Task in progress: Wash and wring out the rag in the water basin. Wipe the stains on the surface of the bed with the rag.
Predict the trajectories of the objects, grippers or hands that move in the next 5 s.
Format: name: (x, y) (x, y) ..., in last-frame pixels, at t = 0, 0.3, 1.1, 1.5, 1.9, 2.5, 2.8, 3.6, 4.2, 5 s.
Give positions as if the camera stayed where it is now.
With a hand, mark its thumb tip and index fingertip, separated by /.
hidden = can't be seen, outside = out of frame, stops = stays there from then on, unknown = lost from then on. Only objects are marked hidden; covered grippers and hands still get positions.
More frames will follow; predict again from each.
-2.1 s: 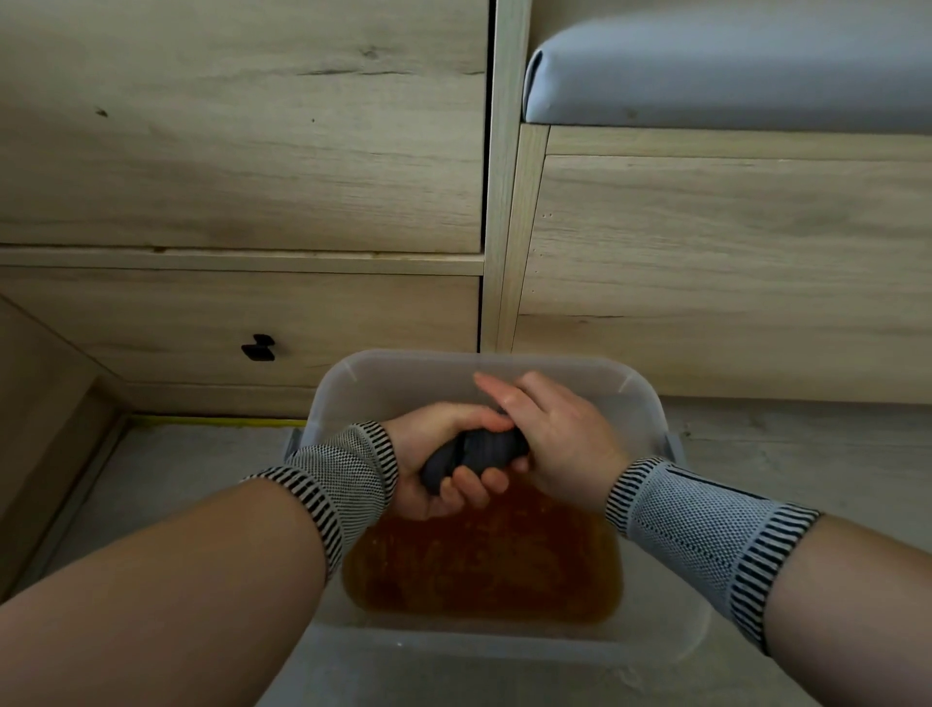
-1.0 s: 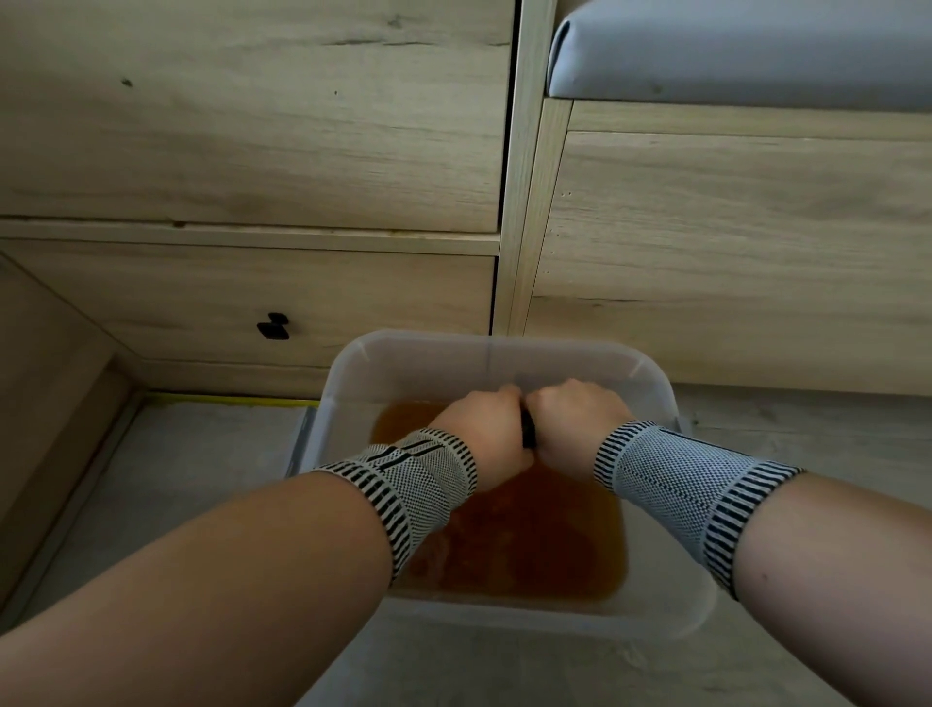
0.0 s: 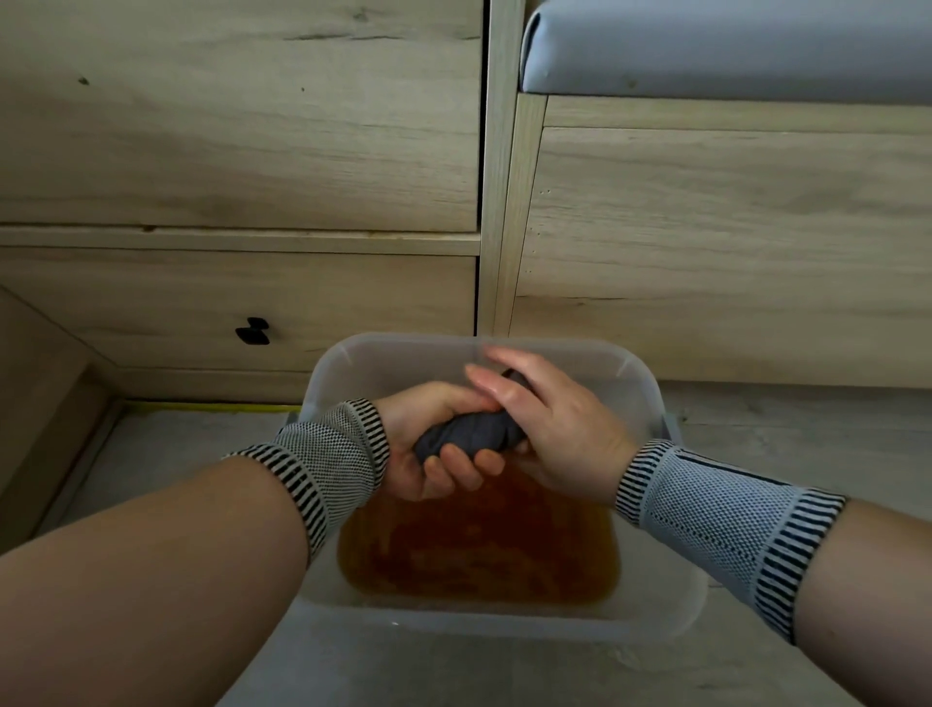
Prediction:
dark gray rag with purple underside: (478, 431) (486, 427) (515, 432) (510, 431) (510, 430) (504, 379) (507, 382) hidden hidden hidden
left hand: (511, 401)/(521, 451) (527, 421)/(530, 450) (524, 462)/(509, 425) (520, 460)/(501, 419) (519, 456)/(500, 417) (512, 382)/(508, 362) (525, 370)/(518, 360) unknown
right hand: (502, 440)/(474, 358) (523, 438)/(494, 375) (512, 427)/(511, 399) (516, 432)/(511, 407) (517, 429)/(511, 409) (506, 333)/(527, 344) (528, 346)/(509, 353) unknown

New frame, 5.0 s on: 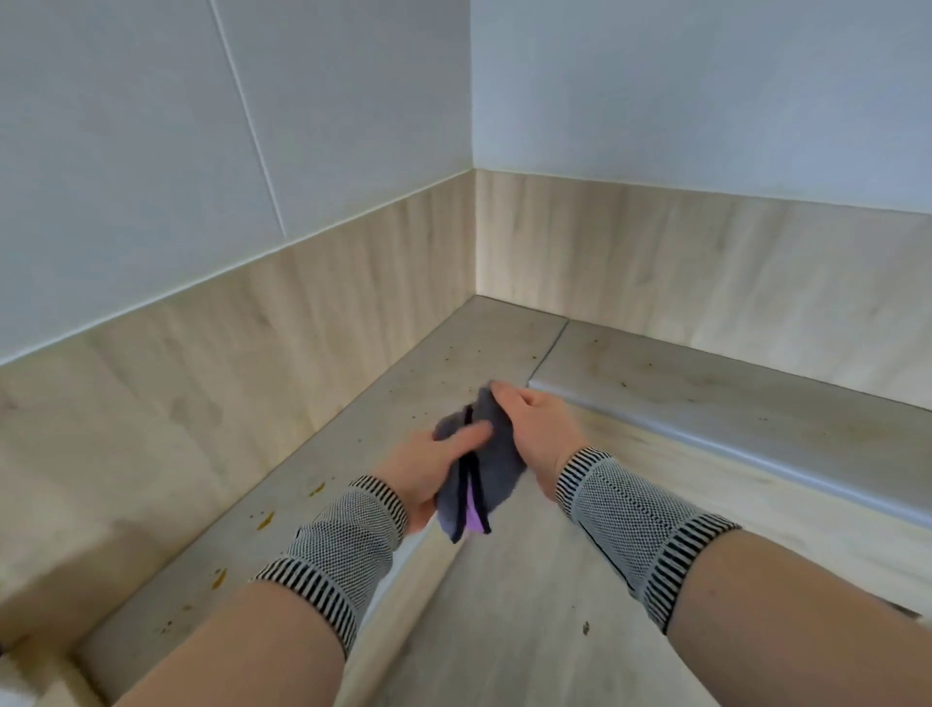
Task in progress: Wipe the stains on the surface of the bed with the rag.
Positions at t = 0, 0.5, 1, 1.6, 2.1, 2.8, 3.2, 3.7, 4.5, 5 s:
dark gray rag with purple underside: (481, 462) (652, 376) (721, 307) (779, 301) (846, 308) outside outside (929, 485) (895, 462) (906, 465)
left hand: (492, 422)/(490, 433) (590, 360)/(595, 367) (675, 279)/(683, 295) (740, 284)/(732, 285) (845, 280)/(841, 291) (885, 362)/(878, 371) (892, 417)/(873, 405) (843, 451)/(829, 432) stops
right hand: (486, 380)/(480, 412) (671, 330)/(663, 335) (789, 281)/(774, 286) (827, 290)/(830, 295) (850, 295)/(837, 289) outside outside (925, 478)/outside (889, 458)/(896, 444) (897, 465)/(916, 455)

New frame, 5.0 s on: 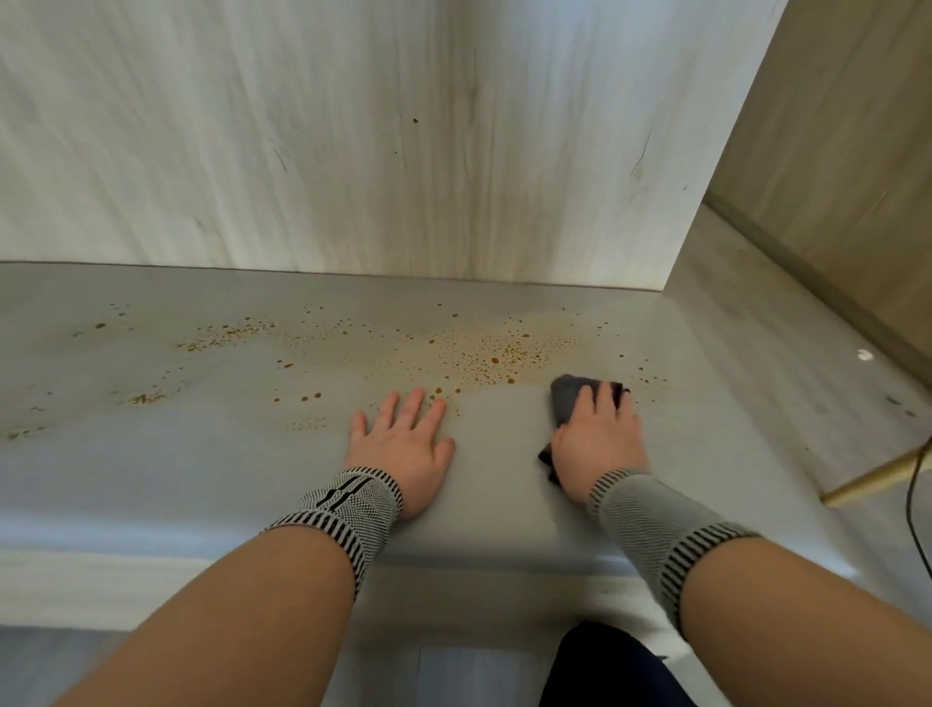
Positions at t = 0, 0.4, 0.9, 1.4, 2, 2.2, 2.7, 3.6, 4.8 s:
dark gray rag with purple underside: (578, 417) (623, 423) (578, 439) (588, 462) (643, 441) (718, 432) (623, 420) (680, 403) (666, 383)
left hand: (450, 431)/(441, 389) (449, 430)/(440, 389) (448, 430)/(440, 392) (481, 437)/(437, 388) (561, 444)/(536, 396) (563, 447)/(537, 397) (565, 447)/(537, 398) (566, 450)/(539, 398) (563, 427)/(522, 376)
right hand: (562, 424)/(592, 387) (607, 433)/(632, 392) (558, 453)/(572, 396) (603, 473)/(583, 421) (647, 456)/(643, 402) (698, 447)/(726, 407) (612, 435)/(618, 388) (673, 418)/(677, 377) (643, 399)/(661, 359)

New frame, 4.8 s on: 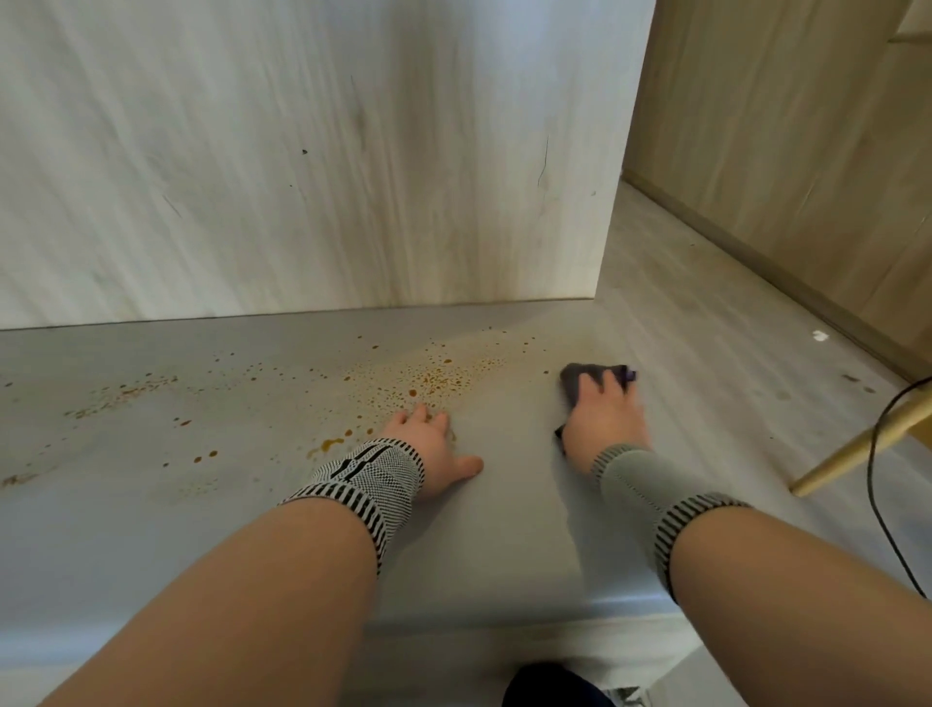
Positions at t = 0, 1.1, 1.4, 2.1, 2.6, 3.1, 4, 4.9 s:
dark gray rag with purple underside: (591, 396) (592, 385) (498, 406) (490, 409) (571, 381) (572, 363) (489, 371) (560, 351)
left hand: (482, 459)/(442, 406) (480, 459)/(441, 404) (479, 459)/(440, 404) (480, 459)/(441, 403) (478, 453)/(438, 407) (482, 431)/(439, 371) stops
right hand: (568, 417)/(585, 372) (577, 409)/(591, 367) (514, 414)/(490, 377) (508, 420)/(480, 379) (568, 407)/(575, 367) (554, 383)/(564, 348) (504, 389)/(480, 349) (564, 370)/(559, 343)

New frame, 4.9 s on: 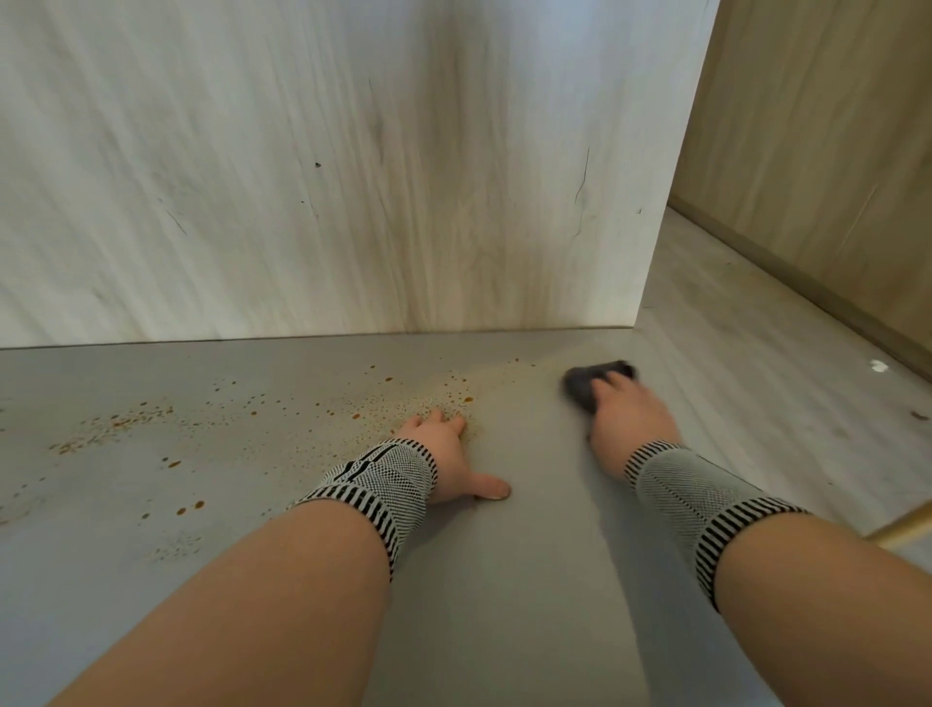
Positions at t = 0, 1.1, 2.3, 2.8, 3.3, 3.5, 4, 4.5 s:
dark gray rag with purple underside: (599, 391) (599, 354) (620, 327) (570, 330) (631, 351) (647, 382) (545, 445) (515, 512)
left hand: (507, 489)/(460, 412) (508, 440)/(456, 373) (529, 440)/(462, 384) (532, 442)/(468, 388) (531, 439)/(468, 378) (531, 435)/(462, 386) (416, 514)/(392, 461) (402, 535)/(365, 478)
right hand: (603, 414)/(596, 381) (580, 381)/(589, 355) (615, 347)/(626, 332) (572, 355)/(563, 325) (618, 381)/(629, 345) (635, 409)/(645, 367) (545, 485)/(530, 421) (493, 462)/(474, 427)

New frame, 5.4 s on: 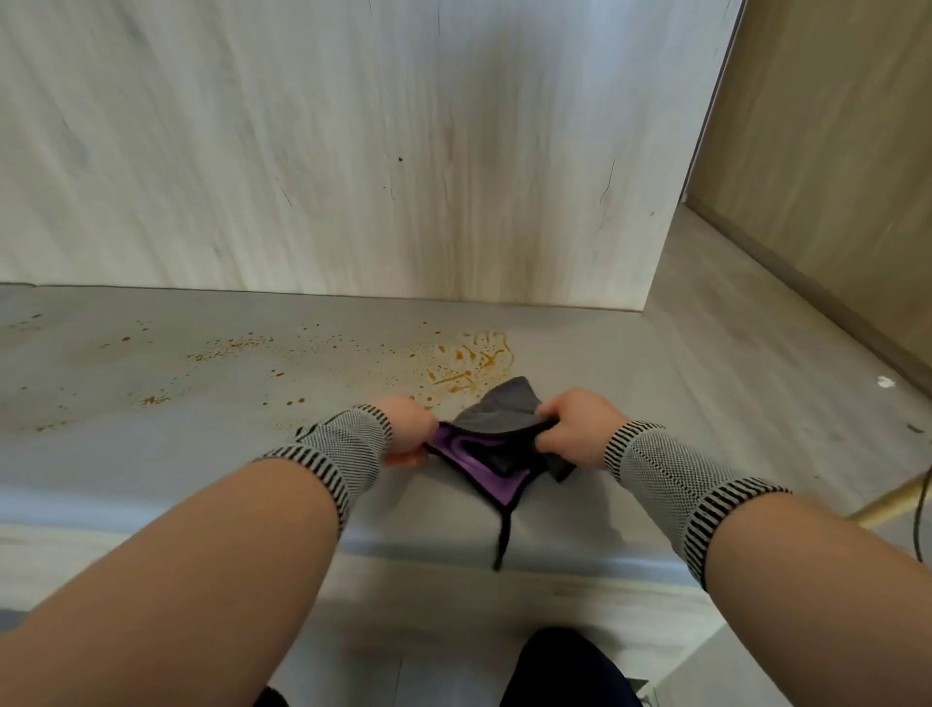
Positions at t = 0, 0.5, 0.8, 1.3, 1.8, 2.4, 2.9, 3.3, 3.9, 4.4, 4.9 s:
dark gray rag with purple underside: (497, 440) (492, 448) (435, 464) (373, 471) (502, 477) (594, 470) (672, 471) (641, 395) (615, 335) (641, 401) (493, 437)
left hand: (420, 431)/(421, 445) (530, 462)/(521, 419) (482, 490)/(478, 439) (405, 484)/(395, 436) (463, 426)/(487, 421) (490, 444)/(500, 424) (603, 429)/(593, 394) (594, 364)/(573, 336) (597, 368)/(573, 338) (554, 384)/(545, 352) (398, 424)/(378, 391)
right hand: (530, 445)/(529, 444) (565, 418)/(575, 422) (526, 422)/(536, 407) (525, 423)/(524, 415) (549, 381)/(546, 367) (556, 445)/(605, 415) (642, 440)/(690, 418) (618, 374)/(643, 352) (605, 321)/(635, 310) (617, 382)/(648, 364) (470, 415)/(462, 397)

